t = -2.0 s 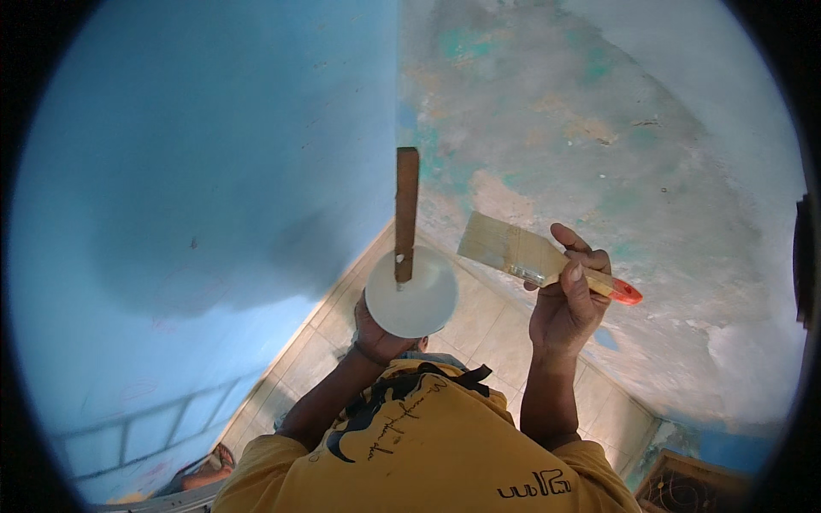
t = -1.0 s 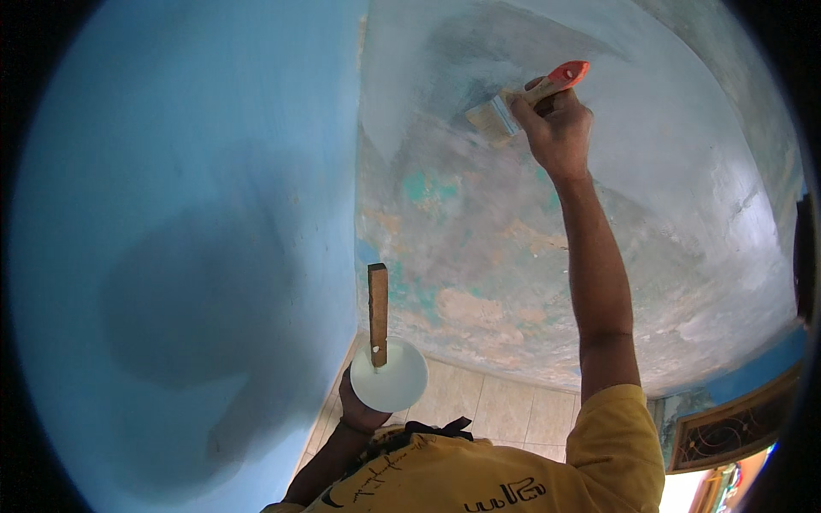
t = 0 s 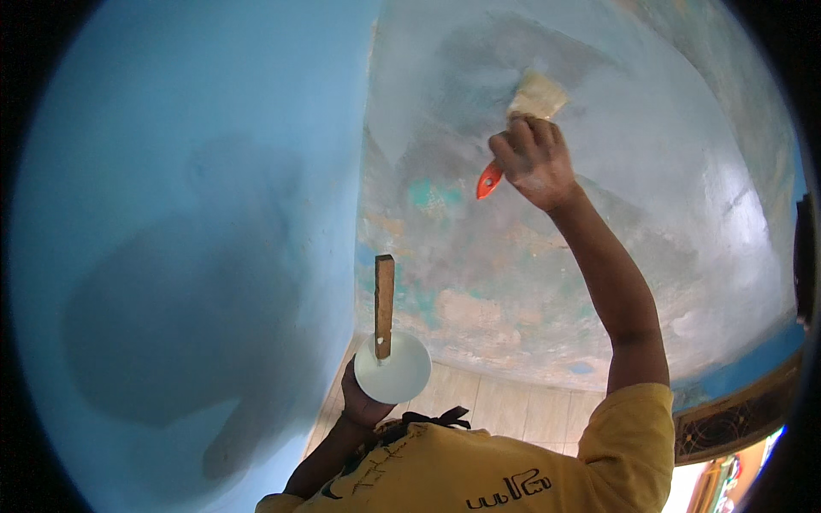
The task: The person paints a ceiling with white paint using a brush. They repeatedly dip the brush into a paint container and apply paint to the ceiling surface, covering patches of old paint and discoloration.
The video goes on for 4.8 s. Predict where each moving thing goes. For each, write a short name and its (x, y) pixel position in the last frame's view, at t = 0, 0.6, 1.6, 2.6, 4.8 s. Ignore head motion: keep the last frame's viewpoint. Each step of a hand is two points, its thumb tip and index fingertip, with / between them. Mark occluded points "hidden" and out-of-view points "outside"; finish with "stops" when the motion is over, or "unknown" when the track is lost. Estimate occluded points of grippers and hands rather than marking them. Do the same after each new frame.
paintbrush with red-tipped handle: (520, 128) (519, 160) (516, 215) (520, 332) (441, 345)
white paint tub with wooden stir stick: (393, 367) (386, 365) (379, 368) (399, 359) (403, 353)
left hand: (357, 355)/(387, 340) (352, 349)/(392, 338) (348, 357)/(388, 344) (356, 349)/(387, 335) (361, 332)/(397, 329)
right hand: (501, 154)/(500, 141) (511, 158)/(516, 154) (507, 213)/(512, 210) (522, 334)/(542, 317) (422, 357)/(429, 345)

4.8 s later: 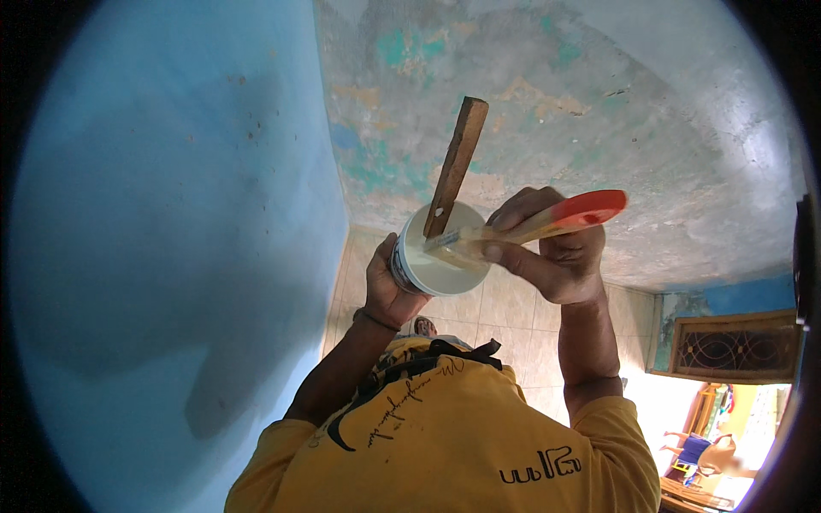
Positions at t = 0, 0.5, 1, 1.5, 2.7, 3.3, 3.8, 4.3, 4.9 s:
paintbrush with red-tipped handle: (520, 231) (514, 211) (616, 94) (631, 18) (652, 47) (589, 74) (632, 52) (720, 66) hidden
white paint tub with wooden stir stick: (441, 250) (431, 242) (423, 239) (435, 255) (420, 252) (397, 254) (400, 252) (412, 250) (412, 249)
left hand: (386, 233)/(428, 222) (384, 229)/(421, 213) (383, 235)/(430, 211) (378, 241)/(419, 220) (372, 243)/(417, 219) (370, 245)/(417, 225) (370, 241)/(418, 224) (376, 244)/(420, 218) (371, 241)/(409, 216)
right hand: (492, 251)/(507, 232) (533, 202)/(530, 195) (633, 105)/(631, 93) (593, 11)/(616, 4) (632, 45)/(639, 43) (574, 77)/(585, 68) (621, 55)/(634, 45) (702, 46)/(710, 47) unknown

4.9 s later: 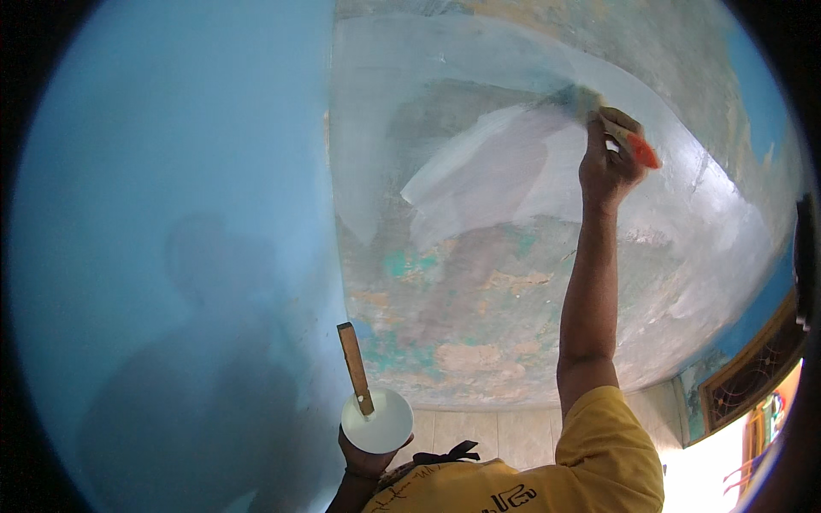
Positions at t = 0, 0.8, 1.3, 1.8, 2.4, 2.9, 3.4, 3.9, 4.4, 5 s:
paintbrush with red-tipped handle: (611, 126) (526, 126) (504, 183) (386, 262) (421, 228) (524, 102) (574, 119) (407, 177) (395, 176) (347, 155)
left hand: (343, 416)/(372, 396) (340, 415)/(378, 401) (344, 409)/(385, 398) (346, 413)/(380, 399) (356, 412)/(380, 395) (357, 411)/(379, 395) (352, 410)/(379, 394) (349, 414)/(376, 398) (361, 416)/(379, 396) (343, 414)/(377, 398)
right hand: (592, 116)/(600, 112) (522, 135)/(521, 125) (499, 193)/(490, 181) (393, 281)/(378, 270) (428, 245)/(411, 236) (515, 107)/(509, 99) (562, 108)/(566, 108) (401, 177)/(393, 170) (403, 181)/(385, 171) (362, 157)/(344, 142)

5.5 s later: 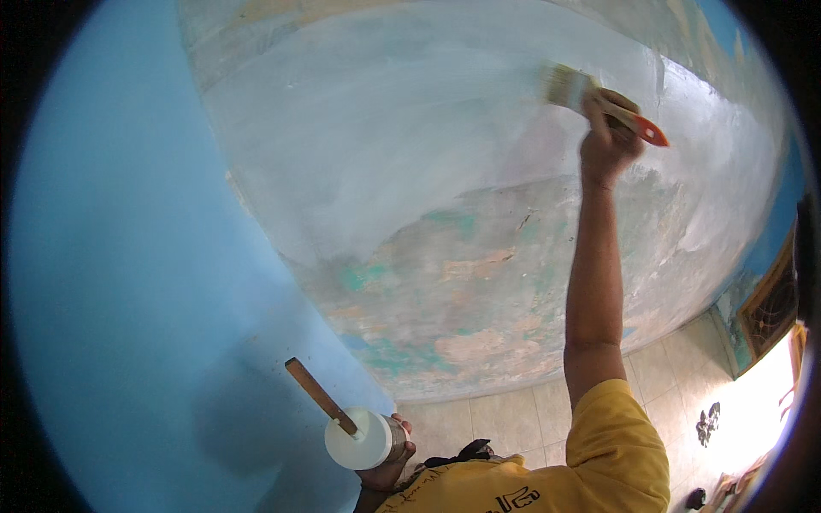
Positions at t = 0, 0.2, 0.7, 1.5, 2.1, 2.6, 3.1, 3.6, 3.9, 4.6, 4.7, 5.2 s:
paintbrush with red-tipped handle: (603, 105) (627, 102) (374, 52) (463, 375) outside (636, 395) (517, 225) (501, 8) (454, 294) (435, 286) (446, 302) (440, 112)
white paint tub with wooden stir stick: (362, 440) (361, 439) (366, 435) (357, 436) outside outside (499, 482) (495, 478) (501, 476) (504, 476) stops
left hand: (346, 438)/(378, 419) (345, 439)/(379, 419) (346, 438)/(378, 415) (344, 428)/(385, 427) outside outside/(456, 494) (453, 486)/(493, 445) (437, 482)/(473, 449) (441, 478)/(479, 447) (452, 483)/(488, 449) stops
right hand: (590, 98)/(600, 95) (609, 89)/(616, 87) (353, 70)/(357, 60) (440, 374)/(451, 374) outside (635, 399)/(648, 379) (515, 248)/(505, 232) (489, 20)/outside (458, 298)/(440, 293) (449, 311)/(436, 304) (452, 315)/(438, 310) (438, 130)/(421, 111)

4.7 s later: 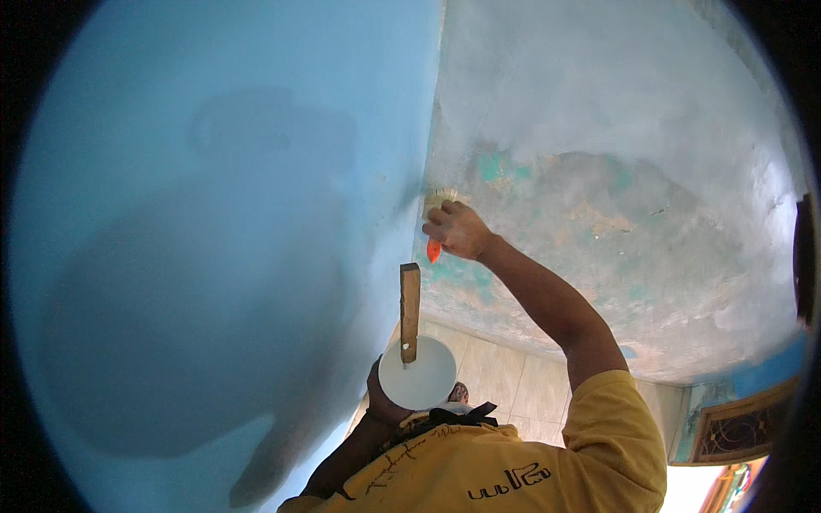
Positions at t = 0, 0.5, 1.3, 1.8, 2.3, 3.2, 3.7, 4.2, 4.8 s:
paintbrush with red-tipped handle: (439, 223) (484, 103) (474, 328) (461, 324) (466, 333) (477, 324) (513, 232) (472, 195) (430, 230)
white paint tub with wooden stir stick: (417, 373) (419, 371) (431, 342) (439, 337) (443, 343) (429, 347) (416, 358) (413, 409) (410, 414)
left hand: (378, 354)/(414, 346) (382, 351)/(416, 343) (395, 331)/(425, 321) (401, 320)/(436, 313) (402, 326)/(439, 319) (389, 332)/(422, 320) (384, 342)/(408, 328) (375, 394)/(394, 379) (374, 402)/(391, 383)
right hand: (439, 234)/(431, 225) (478, 113)/(470, 98) (455, 346)/(460, 326) (448, 343)/(443, 327) (454, 350)/(450, 335) (491, 313)/(492, 306) (511, 239)/(522, 226) (455, 198)/(455, 188) (428, 234)/(425, 228)

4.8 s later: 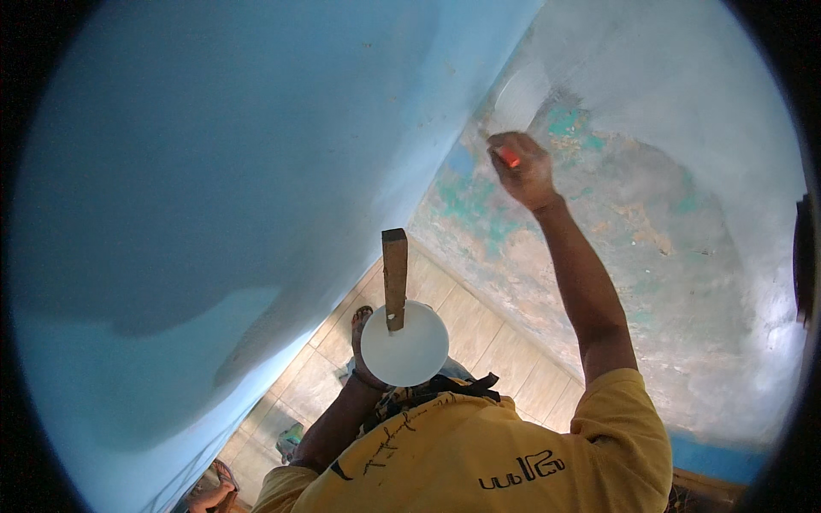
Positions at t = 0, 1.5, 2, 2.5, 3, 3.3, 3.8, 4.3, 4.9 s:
paintbrush with red-tipped handle: (500, 147) (554, 67) (515, 113) (568, 81) (581, 53) hidden (501, 137) outside (454, 177)
white paint tub with wooden stir stick: (404, 344) (403, 334) (403, 335) (404, 333) (405, 331) (407, 328) (399, 331) (403, 327) (395, 345)
left hand: (369, 318)/(393, 301) (369, 308)/(394, 293) (366, 310)/(390, 295) (369, 309)/(396, 292) (370, 307)/(399, 287) (372, 306)/(404, 284) (369, 307)/(400, 286) (374, 299)/(406, 280) (365, 319)/(397, 296)
right hand: (495, 152)/(495, 143) (539, 71)/(542, 64) (510, 110)/(514, 105) (551, 74)/(566, 70) (564, 54)/(567, 46) unknown

